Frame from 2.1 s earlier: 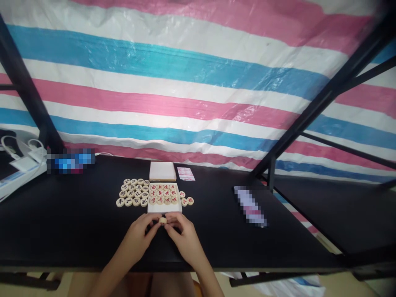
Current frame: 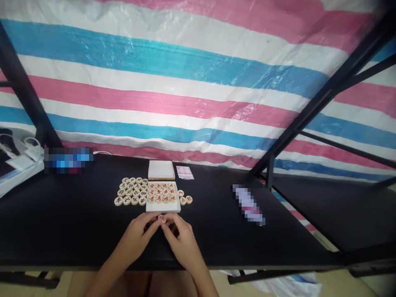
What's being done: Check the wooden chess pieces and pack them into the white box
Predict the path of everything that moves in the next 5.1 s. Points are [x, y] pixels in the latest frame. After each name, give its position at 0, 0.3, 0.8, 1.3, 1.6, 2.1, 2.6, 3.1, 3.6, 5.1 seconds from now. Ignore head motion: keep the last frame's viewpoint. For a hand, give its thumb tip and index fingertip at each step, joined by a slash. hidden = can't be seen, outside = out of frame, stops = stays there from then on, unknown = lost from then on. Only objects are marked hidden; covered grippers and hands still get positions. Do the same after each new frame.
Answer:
round wooden chess piece with red character: [162, 219] [161, 220] [162, 204] [152, 208] stops
round wooden chess piece with red character: [189, 199] [189, 199] [189, 199] [189, 199] [189, 198] [180, 216] [163, 224] [162, 221] [160, 225] [161, 221]
left hand: [159, 221]/[164, 218] [159, 224]/[164, 217] [148, 214]/[150, 210] [148, 215]/[151, 213] [147, 215]/[150, 212] [158, 224]/[161, 227] [158, 224]/[163, 224] [158, 224]/[163, 219] [155, 227]/[160, 228] [159, 224]/[163, 218]
right hand: [165, 224]/[161, 223] [165, 226]/[160, 221] [164, 207]/[161, 205] [157, 212]/[149, 207] [191, 200]/[183, 193] [180, 218]/[178, 213] [161, 230]/[161, 225] [164, 224]/[160, 215] [167, 231]/[160, 225] [165, 228]/[160, 217]

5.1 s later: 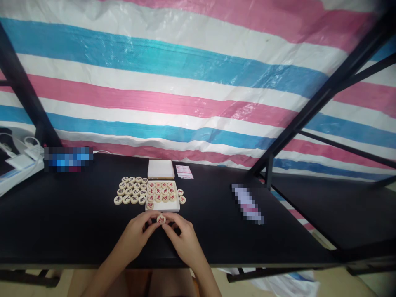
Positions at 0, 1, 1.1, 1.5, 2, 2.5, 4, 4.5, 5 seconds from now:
round wooden chess piece with red character: [161, 219] [162, 219] [162, 218] [169, 206] [163, 206] [157, 206] stops
round wooden chess piece with red character: [182, 200] [182, 200] [182, 200] [182, 200] [182, 200] [182, 200] [166, 217] [163, 225] [162, 221]
left hand: [159, 222]/[162, 217] [157, 223]/[161, 216] [158, 222]/[162, 217] [151, 215]/[154, 207] [149, 215]/[152, 210] [149, 215]/[152, 210] [152, 219]/[155, 208] [158, 224]/[161, 228] [155, 225]/[159, 226]
right hand: [165, 226]/[160, 216] [165, 224]/[161, 215] [163, 226]/[160, 215] [170, 212]/[169, 202] [162, 211]/[161, 204] [158, 211]/[157, 211] [172, 223]/[166, 210] [163, 230]/[161, 223] [166, 224]/[162, 216]

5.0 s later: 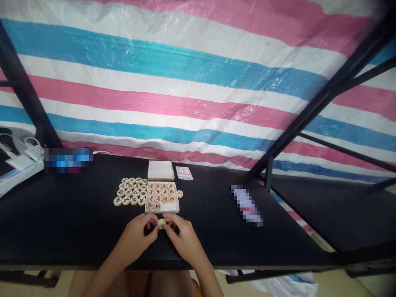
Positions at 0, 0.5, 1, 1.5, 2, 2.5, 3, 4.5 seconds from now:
round wooden chess piece with red character: [161, 223] [160, 225] [162, 222] [162, 226] [161, 222] [160, 224] [161, 225] [163, 208]
left hand: [155, 227]/[159, 228] [152, 230]/[158, 227] [158, 226]/[161, 225] [157, 228]/[160, 228] [158, 224]/[161, 217] [157, 218]/[155, 234] [159, 226]/[161, 222] [150, 217]/[157, 211]
right hand: [165, 226]/[161, 218] [165, 229]/[160, 226] [165, 227]/[163, 225] [168, 229]/[163, 229] [164, 225]/[160, 219] [164, 224]/[160, 231] [162, 230]/[158, 224] [186, 202]/[179, 192]

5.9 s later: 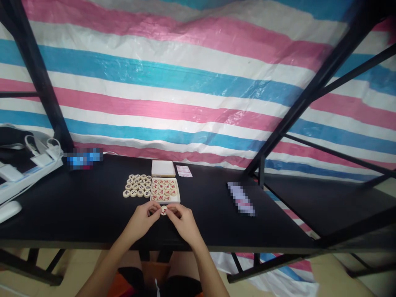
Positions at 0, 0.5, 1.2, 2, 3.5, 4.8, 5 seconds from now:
round wooden chess piece with red character: [163, 210] [164, 209] [166, 210] [164, 213] [164, 209] [174, 198] [174, 198]
left hand: [161, 209]/[162, 212] [161, 210]/[165, 208] [161, 211]/[165, 211] [159, 216]/[164, 214] [162, 214]/[167, 205] [158, 210]/[163, 203] [158, 210]/[163, 204]
right hand: [167, 210]/[164, 210] [166, 212]/[163, 210] [168, 213]/[165, 211] [168, 215]/[165, 213] [166, 213]/[162, 221] [180, 194]/[179, 199] [179, 195]/[178, 199]

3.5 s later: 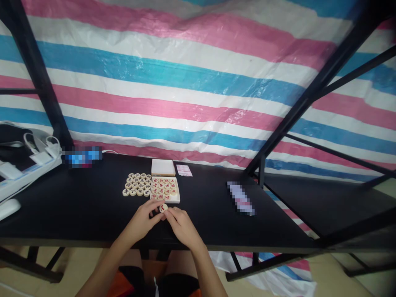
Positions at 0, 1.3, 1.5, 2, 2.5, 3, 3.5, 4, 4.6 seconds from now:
round wooden chess piece with red character: [163, 208] [174, 197] [174, 197] [174, 197] [174, 197] [174, 197] hidden hidden hidden
folded white and pink paper chessboard: [184, 170] [184, 170] [184, 170] [183, 170] [188, 178] [178, 178] [165, 190] stops
round wooden chess piece with black character: [126, 192] [126, 192] [126, 192] [126, 192] [126, 192] [126, 192] [126, 192] [128, 195] [132, 198]
left hand: [161, 213]/[167, 204] [157, 209]/[163, 202] [157, 209]/[163, 203] [157, 209]/[163, 203] [157, 209]/[162, 204] [156, 208]/[162, 205] [156, 209]/[162, 206] [136, 197]/[139, 193] [135, 203]/[136, 198]
right hand: [166, 212]/[162, 220] [179, 193]/[179, 198] [179, 194]/[178, 198] [185, 182]/[185, 173] [189, 181]/[193, 181] [178, 182]/[177, 183] [169, 192]/[167, 193] [178, 187]/[175, 185] [173, 199]/[169, 197]

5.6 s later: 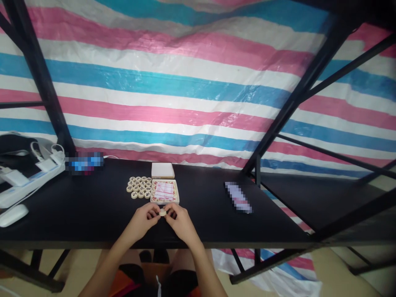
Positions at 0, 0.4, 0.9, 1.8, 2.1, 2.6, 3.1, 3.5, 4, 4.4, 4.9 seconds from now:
left hand: [159, 216]/[160, 215] [156, 216]/[159, 216] [159, 210]/[161, 208] [162, 213]/[162, 211] [162, 213]/[161, 210] [162, 211]/[162, 213] [160, 212]/[162, 206] [161, 210]/[164, 210] [160, 214]/[162, 212] [162, 214]/[162, 216] [162, 216]/[163, 217]
right hand: [168, 216]/[164, 214] [165, 216]/[163, 216] [163, 215]/[160, 206] [166, 214]/[158, 203] [165, 215]/[160, 203] [165, 212]/[159, 209] [165, 214]/[161, 210] [166, 213]/[162, 213] [164, 215]/[161, 210] [165, 213]/[163, 207] [165, 212]/[164, 212]

